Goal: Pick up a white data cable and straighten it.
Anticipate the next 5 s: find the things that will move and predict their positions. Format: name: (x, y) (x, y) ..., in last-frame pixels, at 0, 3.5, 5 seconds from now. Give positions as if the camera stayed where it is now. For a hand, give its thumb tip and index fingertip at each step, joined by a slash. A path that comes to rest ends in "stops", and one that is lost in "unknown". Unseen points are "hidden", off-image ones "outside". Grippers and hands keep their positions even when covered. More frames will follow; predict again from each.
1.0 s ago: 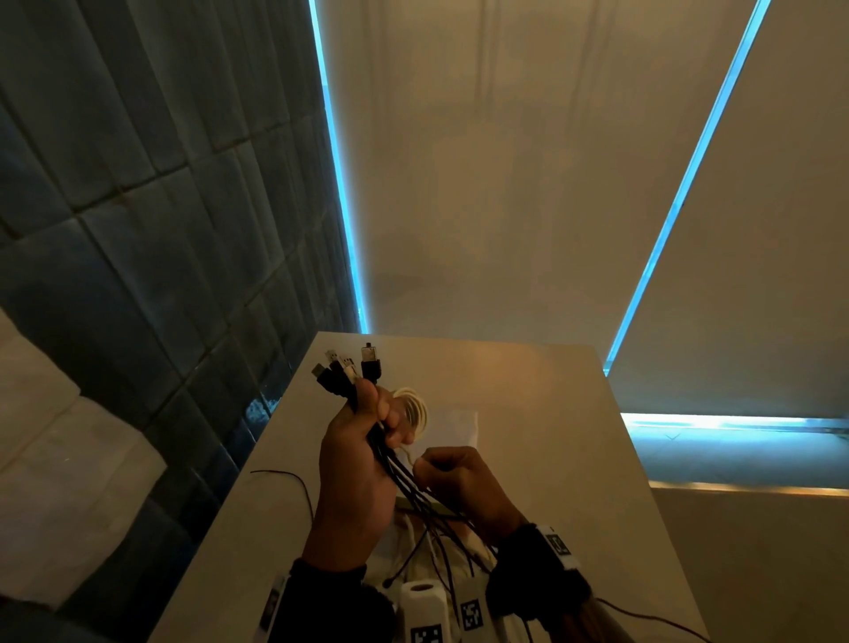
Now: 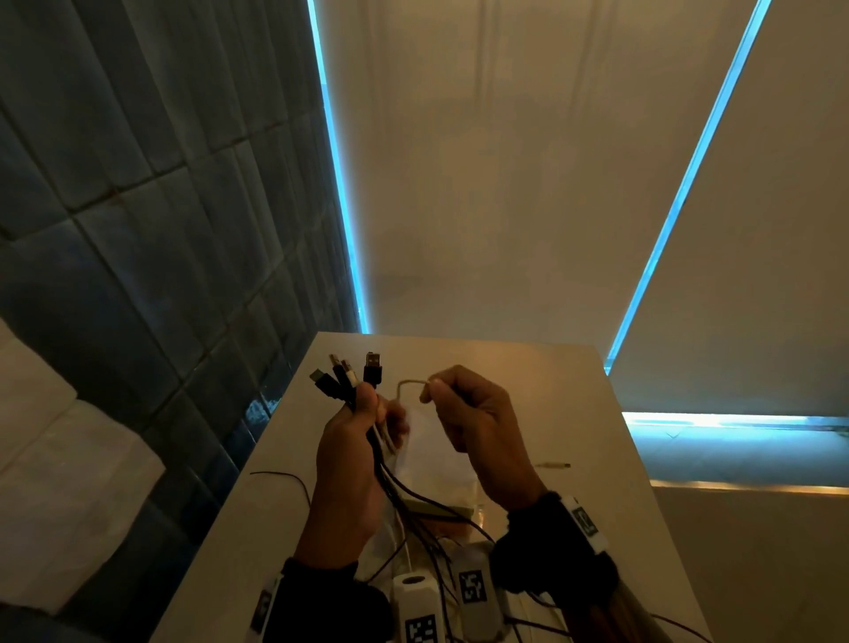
bundle of black and white data cables: (374, 437) (414, 450) hidden
white data cable: (411, 383) (463, 471) hidden
left hand: (364, 384)/(389, 411) (403, 381)/(415, 424) unknown
right hand: (435, 381)/(427, 402) (568, 491)/(561, 489) unknown

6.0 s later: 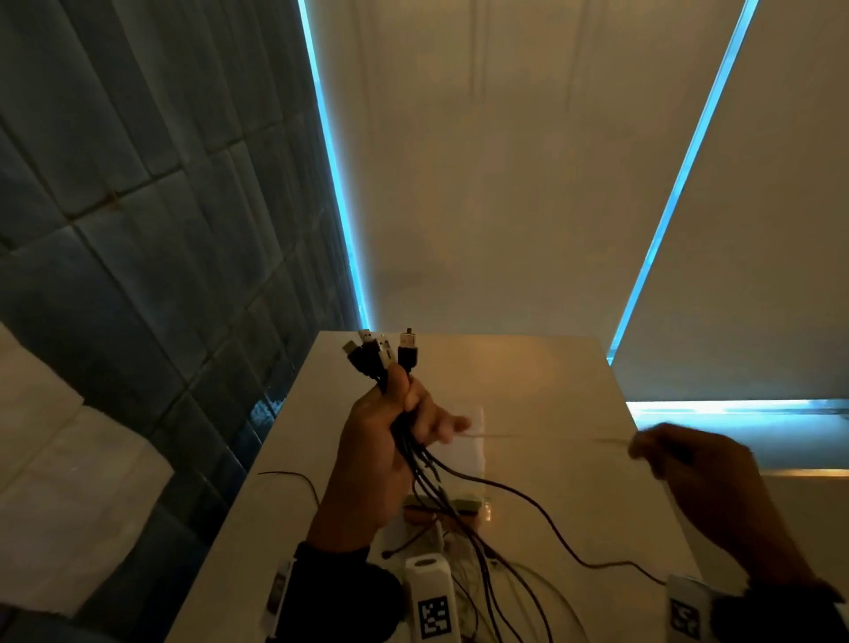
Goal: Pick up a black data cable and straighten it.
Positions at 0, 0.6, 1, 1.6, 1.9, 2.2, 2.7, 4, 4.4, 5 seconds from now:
bundle of black and white data cables: (405, 435) (433, 436) (420, 454) (367, 462) (345, 470) (329, 466) (339, 461) (415, 441) (401, 458) (393, 457)
flat white data cable: hidden (437, 567) (437, 567) (437, 567) (437, 567) (437, 567) (461, 545) (431, 441) (424, 466) (447, 486)
left hand: (395, 366)/(413, 409) (396, 347)/(410, 385) (369, 355)/(384, 385) (329, 369)/(346, 397) (306, 378)/(325, 403) (290, 379)/(309, 403) (305, 375)/(322, 400) (421, 388)/(440, 417) (387, 383)/(404, 412) (377, 377)/(394, 407)
right hand: (642, 449)/(635, 468) (505, 483)/(542, 510) (610, 606)/(650, 640) (600, 577)/(571, 553) (472, 538)/(456, 535) (442, 534)/(441, 532) (459, 546)/(457, 523) (439, 417)/(430, 449) (430, 459)/(446, 492) (457, 491)/(475, 522)

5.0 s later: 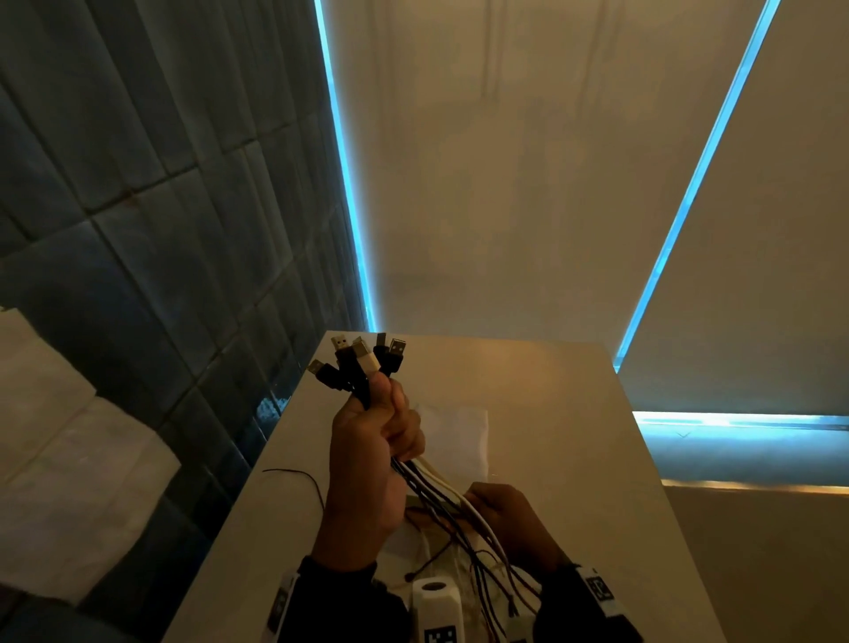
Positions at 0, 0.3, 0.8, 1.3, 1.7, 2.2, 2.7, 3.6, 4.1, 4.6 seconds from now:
bundle of black and white data cables: (398, 457) (401, 459) (400, 444) (391, 457) (383, 457) (383, 457) (471, 446) hidden hidden hidden
flat white data cable: (451, 488) (466, 417) (444, 431) (433, 447) (429, 448) (560, 483) (517, 500) hidden hidden hidden
left hand: (385, 377)/(400, 407) (392, 381)/(411, 413) (390, 377)/(406, 406) (377, 379)/(391, 411) (372, 381)/(382, 410) (385, 381)/(408, 412) (453, 370)/(471, 406) unknown
right hand: (460, 494)/(477, 525) (489, 421)/(488, 451) (442, 451)/(455, 480) (457, 472)/(466, 499) (466, 498)/(481, 524) (652, 525)/(651, 546) (559, 515)/(548, 435) unknown

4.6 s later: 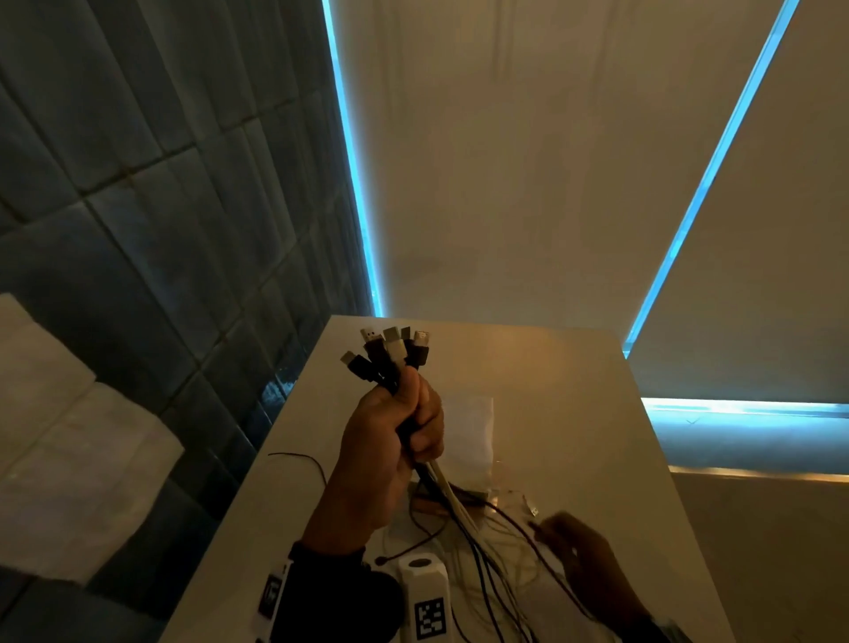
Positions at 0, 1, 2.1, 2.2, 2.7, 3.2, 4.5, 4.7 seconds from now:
bundle of black and white data cables: hidden (440, 432) (413, 449) (412, 449) (396, 452) (402, 440) (399, 462) (396, 460)
black data cable: (318, 467) (472, 467) (450, 465) (450, 474) (443, 479) (449, 384) (433, 466) (429, 466)

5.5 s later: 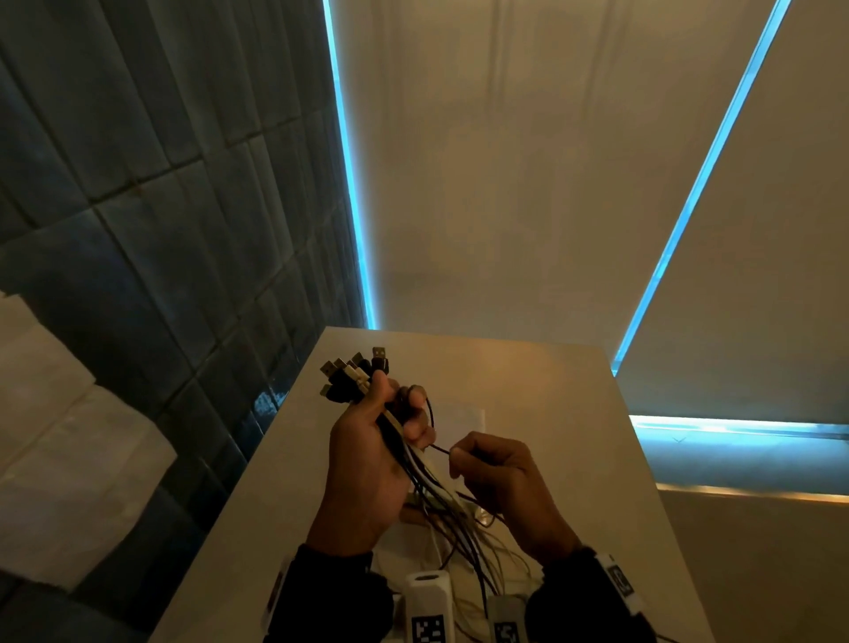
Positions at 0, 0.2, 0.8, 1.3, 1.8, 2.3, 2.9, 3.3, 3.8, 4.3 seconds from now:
black data cable: (432, 441) (430, 437) (422, 440) (431, 412) (429, 419) (426, 422) (423, 418) (417, 420) (427, 417) (429, 439)
left hand: (383, 372)/(398, 396) (384, 374)/(395, 403) (377, 378)/(378, 408) (386, 384)/(404, 397) (382, 374)/(390, 402) (380, 375)/(383, 407) (384, 376)/(384, 405) (383, 376)/(402, 386) (371, 369)/(373, 400) (382, 379)/(390, 403)
right hand: (450, 452)/(457, 476) (453, 459)/(458, 486) (469, 505)/(478, 526) (459, 407)/(453, 423) (443, 453)/(448, 474) (451, 473)/(455, 491) (472, 437)/(471, 451) (433, 427)/(431, 449) (455, 454)/(460, 484) (555, 495)/(561, 523)

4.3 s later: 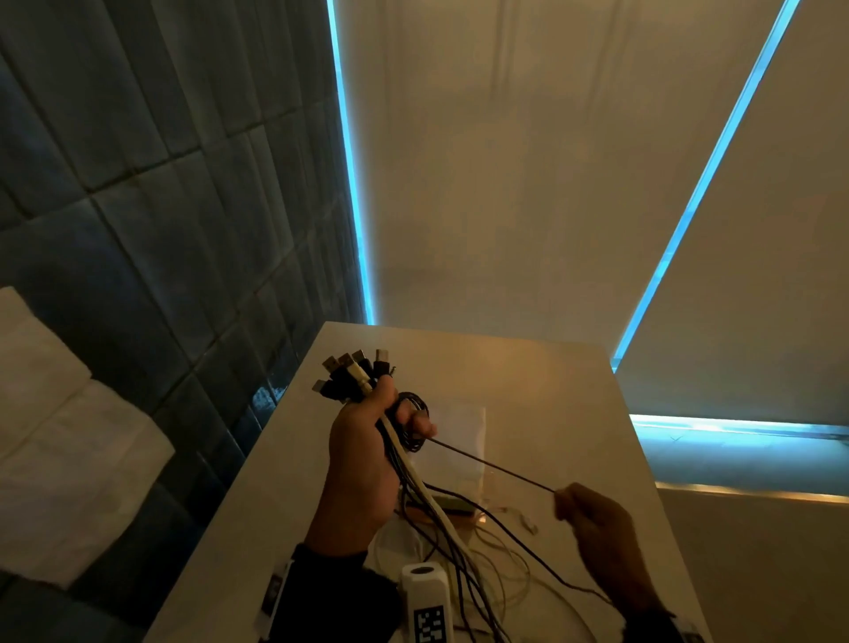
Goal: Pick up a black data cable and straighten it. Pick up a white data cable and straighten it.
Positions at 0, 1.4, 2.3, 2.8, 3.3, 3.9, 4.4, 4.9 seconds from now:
bundle of black and white data cables: (395, 448) hidden (415, 459) (405, 459) (395, 459) (391, 455) (424, 457) (441, 448)
thin white data cable: (501, 544) (501, 544) (501, 544) (501, 544) (501, 544) (506, 504) (524, 426) (524, 484)

